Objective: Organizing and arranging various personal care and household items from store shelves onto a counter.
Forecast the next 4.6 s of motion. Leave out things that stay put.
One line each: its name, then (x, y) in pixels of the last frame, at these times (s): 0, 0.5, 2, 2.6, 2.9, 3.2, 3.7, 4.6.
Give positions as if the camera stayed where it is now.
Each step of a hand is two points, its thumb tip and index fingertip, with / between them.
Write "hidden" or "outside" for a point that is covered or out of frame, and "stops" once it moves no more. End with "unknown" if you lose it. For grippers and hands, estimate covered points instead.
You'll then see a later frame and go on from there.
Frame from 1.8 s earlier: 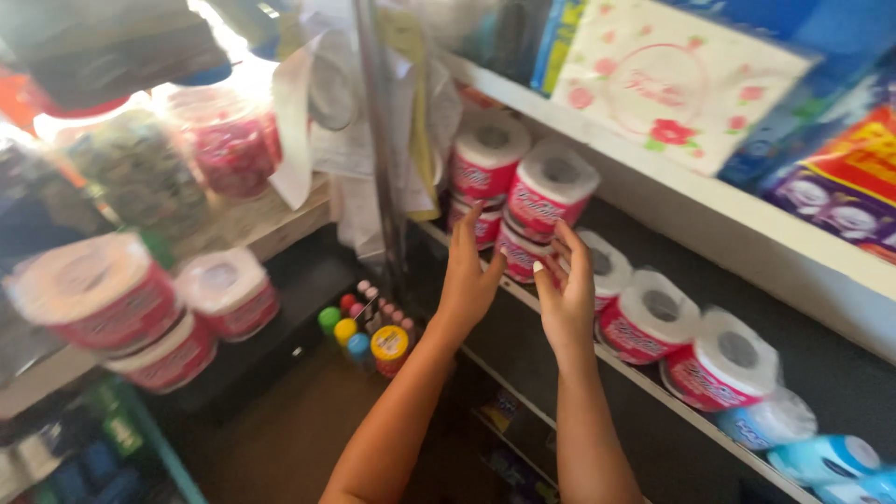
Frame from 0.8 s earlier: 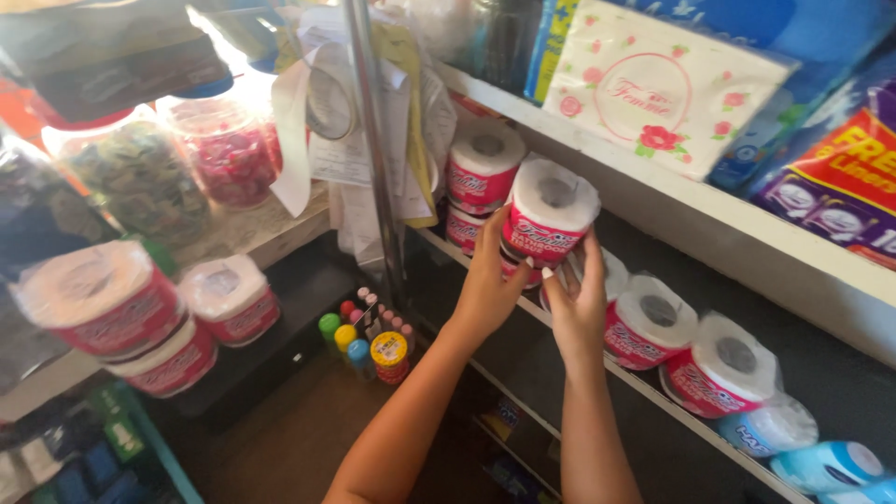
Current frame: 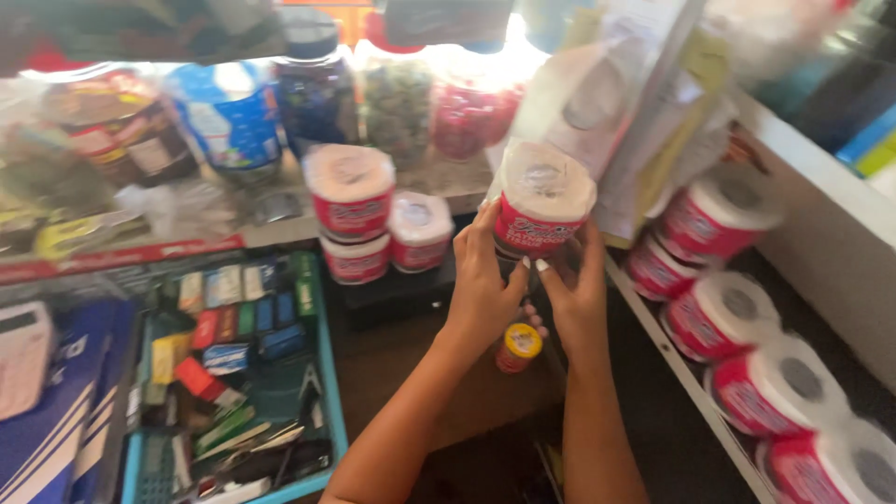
toilet paper roll in pink wrapper: (543, 199) (443, 176) (432, 169) stops
toilet paper roll in pink wrapper: outside outside outside outside outside outside outside (554, 238)
left hand: (521, 266)/(493, 200) (453, 243)/(407, 189) (604, 341)/(592, 278) outside/(819, 464) outside/(872, 494) outside outside (543, 309)/(518, 248)
right hand: (541, 259)/(583, 208) (460, 230)/(483, 177) (632, 337)/(653, 297) outside outside outside outside (560, 279)/(587, 239)

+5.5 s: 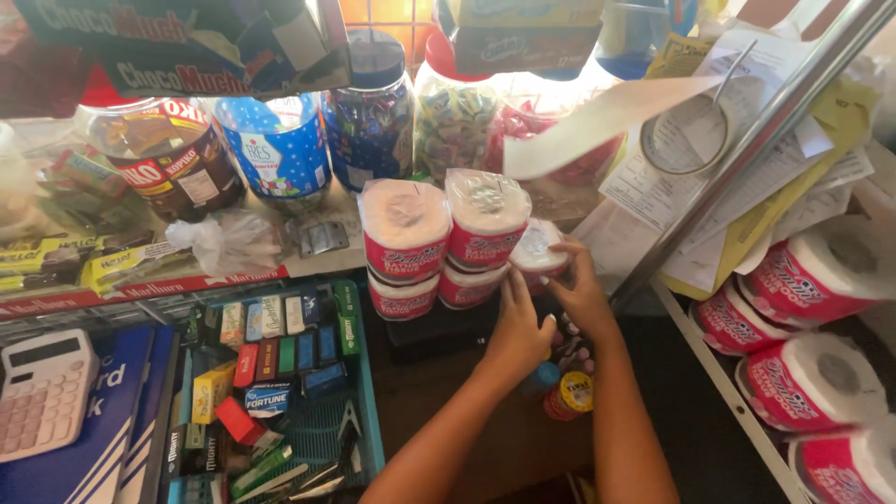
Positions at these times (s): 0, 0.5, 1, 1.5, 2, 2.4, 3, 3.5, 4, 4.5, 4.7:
toilet paper roll in pink wrapper: outside outside outside outside outside outside outside (636, 237) (556, 200) (547, 205) (548, 221)
left hand: (552, 318)/(508, 267) (587, 343)/(550, 274) (795, 500)/(801, 410) outside outside outside (775, 487)/(773, 419) (586, 314)/(569, 247) (556, 284)/(516, 225) (554, 306)/(521, 248) (488, 289)/(404, 281)
right hand: (542, 278)/(554, 244) (589, 295)/(603, 259) (877, 490)/outside outside outside outside outside (626, 276)/(670, 233) (550, 238)/(585, 195) (539, 247)/(574, 208) (535, 261)/(576, 216)

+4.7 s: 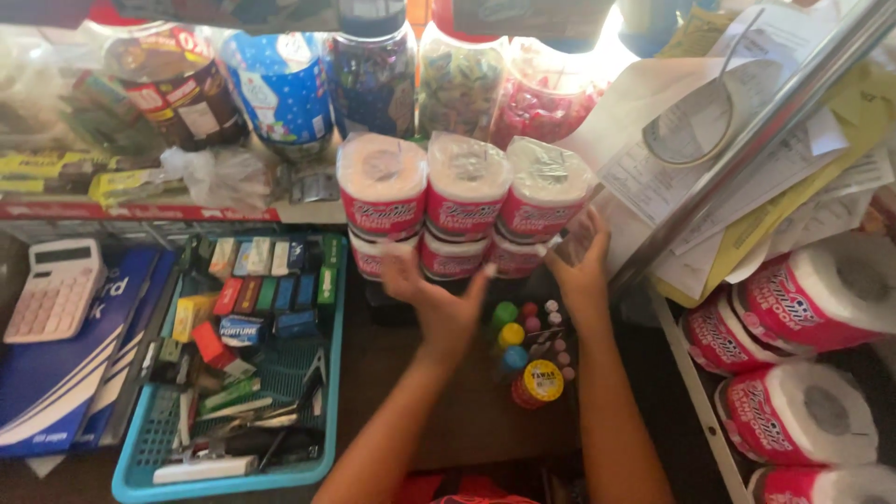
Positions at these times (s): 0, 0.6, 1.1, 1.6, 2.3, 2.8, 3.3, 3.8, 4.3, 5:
toilet paper roll in pink wrapper: (822, 294) (822, 294) (822, 294) (822, 294) (882, 339) (753, 308) (591, 135) (587, 139) (578, 145) (578, 145)
left hand: (486, 271)/(400, 251) (455, 265)/(368, 237) (489, 296)/(427, 266) (706, 384)/(716, 321) (777, 372)/(797, 303) (667, 356)/(670, 281) (525, 205)/(525, 123) (533, 207)/(537, 123) (536, 208)/(528, 131) (703, 392)/(730, 344)
right hand: (541, 250)/(589, 209) (513, 263)/(553, 220) (556, 294)/(603, 251) (769, 394)/(830, 365) (810, 381)/outside (708, 347)/(812, 322) (593, 184)/(645, 132) (597, 179)/(641, 133) (612, 198)/(677, 150) (790, 427)/(872, 402)

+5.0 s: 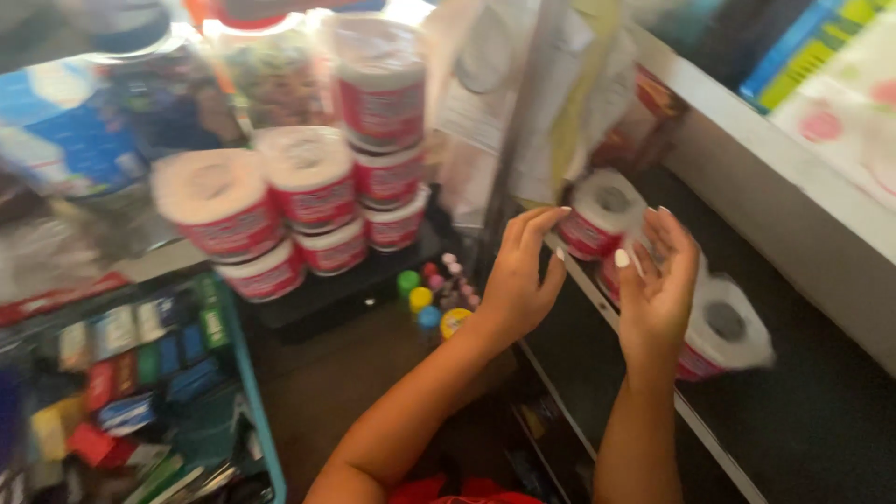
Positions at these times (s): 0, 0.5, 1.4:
toilet paper roll in pink wrapper: (721, 332) (699, 327) (691, 296)
left hand: (559, 257)/(561, 210) (644, 340)/(643, 305) (635, 341)/(626, 275)
right hand: (623, 256)/(662, 215) (745, 376)/(789, 355) (698, 352)/(756, 322)

